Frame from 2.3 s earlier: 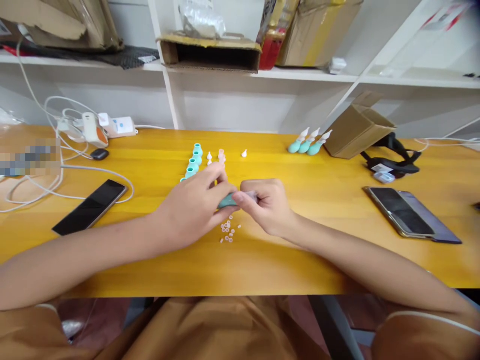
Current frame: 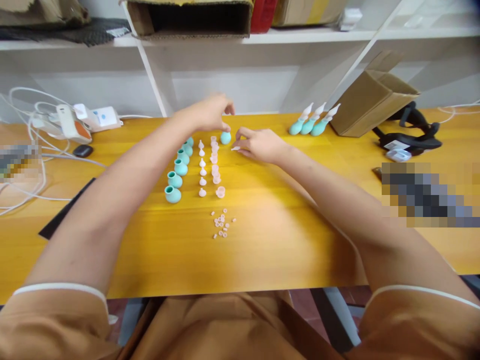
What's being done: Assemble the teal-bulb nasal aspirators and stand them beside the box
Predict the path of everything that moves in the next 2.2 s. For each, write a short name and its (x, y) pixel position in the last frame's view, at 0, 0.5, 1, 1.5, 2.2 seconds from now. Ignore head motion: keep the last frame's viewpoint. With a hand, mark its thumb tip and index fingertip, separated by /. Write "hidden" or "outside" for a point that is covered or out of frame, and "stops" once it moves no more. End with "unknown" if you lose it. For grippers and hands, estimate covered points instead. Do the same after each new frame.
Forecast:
white nozzle tip: (235, 148) (240, 139) stops
left hand: (226, 131)/(233, 119) (218, 234)/(230, 234) (216, 275)/(226, 284) (222, 291)/(225, 294) (218, 271)/(225, 284)
right hand: (240, 151)/(236, 148) (242, 139)/(239, 138) (265, 110)/(259, 111) (313, 108)/(310, 108) (307, 110)/(304, 108)

